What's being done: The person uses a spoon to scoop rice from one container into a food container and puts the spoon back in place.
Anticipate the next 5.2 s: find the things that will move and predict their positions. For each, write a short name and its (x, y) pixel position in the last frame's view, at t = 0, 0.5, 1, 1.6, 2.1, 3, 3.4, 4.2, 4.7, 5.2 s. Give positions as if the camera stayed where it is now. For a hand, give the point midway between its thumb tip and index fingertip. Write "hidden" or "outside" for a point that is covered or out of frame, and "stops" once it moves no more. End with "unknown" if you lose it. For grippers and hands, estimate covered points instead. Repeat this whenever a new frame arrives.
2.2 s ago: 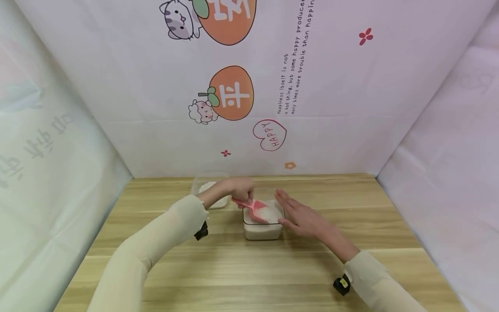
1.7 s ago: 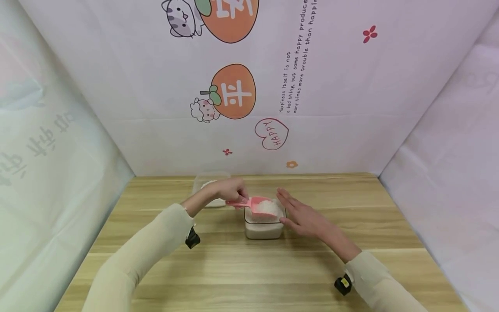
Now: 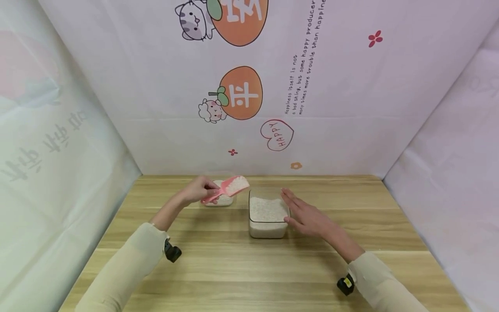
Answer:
pink plastic scoop: (227, 188) (211, 184) (205, 184) (205, 183) (206, 184) (206, 180) (214, 183) (252, 194) (268, 205) (263, 207)
left hand: (224, 193) (209, 189) (202, 191) (200, 191) (201, 193) (198, 193) (205, 195) (241, 198) (267, 201) (262, 199)

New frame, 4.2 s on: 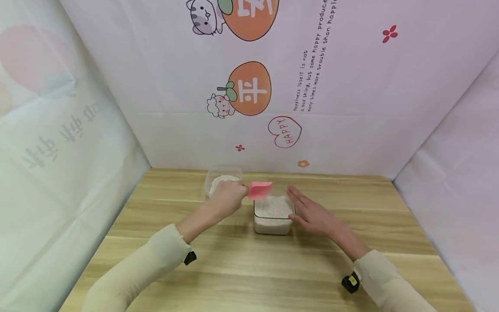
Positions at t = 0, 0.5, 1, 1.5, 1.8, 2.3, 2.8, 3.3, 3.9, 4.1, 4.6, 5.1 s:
pink plastic scoop: (258, 190) (274, 202) (269, 204) (268, 203) (265, 202) (258, 201) (248, 194) (231, 185) (214, 181) (212, 182) (212, 181) (211, 177)
left hand: (247, 194) (272, 198) (268, 196) (261, 199) (256, 200) (253, 202) (244, 198) (228, 192) (213, 188) (210, 189) stops

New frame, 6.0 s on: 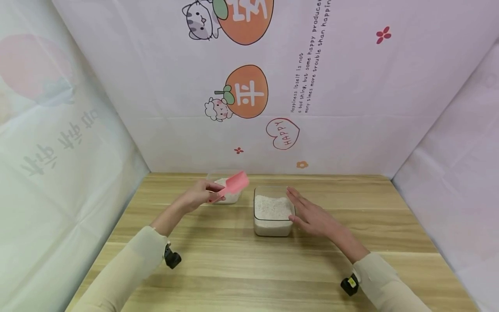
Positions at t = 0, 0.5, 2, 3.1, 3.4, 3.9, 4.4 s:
pink plastic scoop: (232, 186) (249, 184) (270, 207) (247, 192) (237, 187) (219, 185) (208, 185)
left hand: (228, 193) (245, 196) (260, 205) (240, 201) (231, 198) (216, 197) (205, 197)

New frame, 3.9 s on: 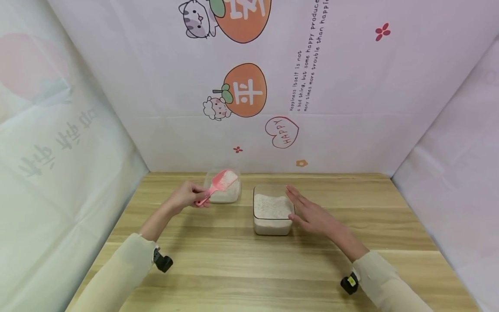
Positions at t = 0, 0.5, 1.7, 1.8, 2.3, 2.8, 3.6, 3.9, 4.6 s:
pink plastic scoop: (218, 185) (207, 184) (206, 182) (206, 182) (209, 183) (213, 181) (237, 178) (255, 187) hidden
left hand: (215, 196) (204, 197) (204, 193) (204, 192) (202, 192) (202, 186) (223, 182) (243, 187) (271, 201)

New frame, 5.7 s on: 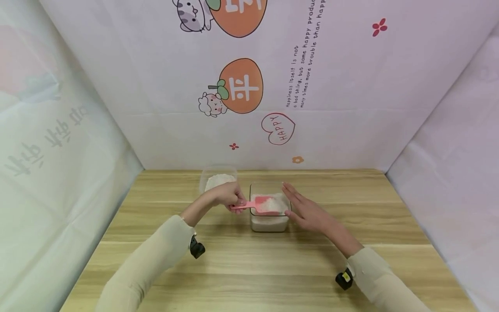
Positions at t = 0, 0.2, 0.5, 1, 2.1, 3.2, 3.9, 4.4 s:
pink plastic scoop: (259, 205) (256, 202) (253, 199) (242, 197) (203, 183) (197, 180) (198, 178) (200, 176)
left hand: (249, 207) (247, 207) (243, 207) (233, 203) (196, 192) (189, 189) stops

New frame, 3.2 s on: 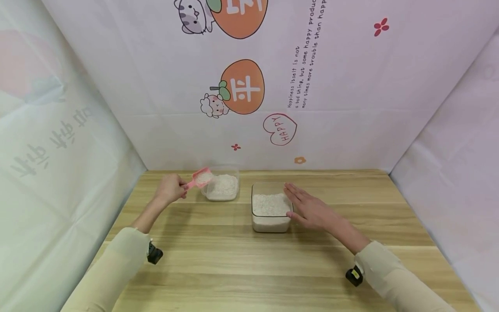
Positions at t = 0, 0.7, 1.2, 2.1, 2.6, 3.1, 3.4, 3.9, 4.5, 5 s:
pink plastic scoop: (199, 180) (200, 179) (202, 177) (210, 172) (224, 176) (259, 187) (269, 197) (271, 202) (267, 202) (261, 200)
left hand: (192, 189) (193, 188) (193, 187) (197, 185) (213, 186) (245, 189) (270, 194) (268, 193) (256, 198) (251, 200)

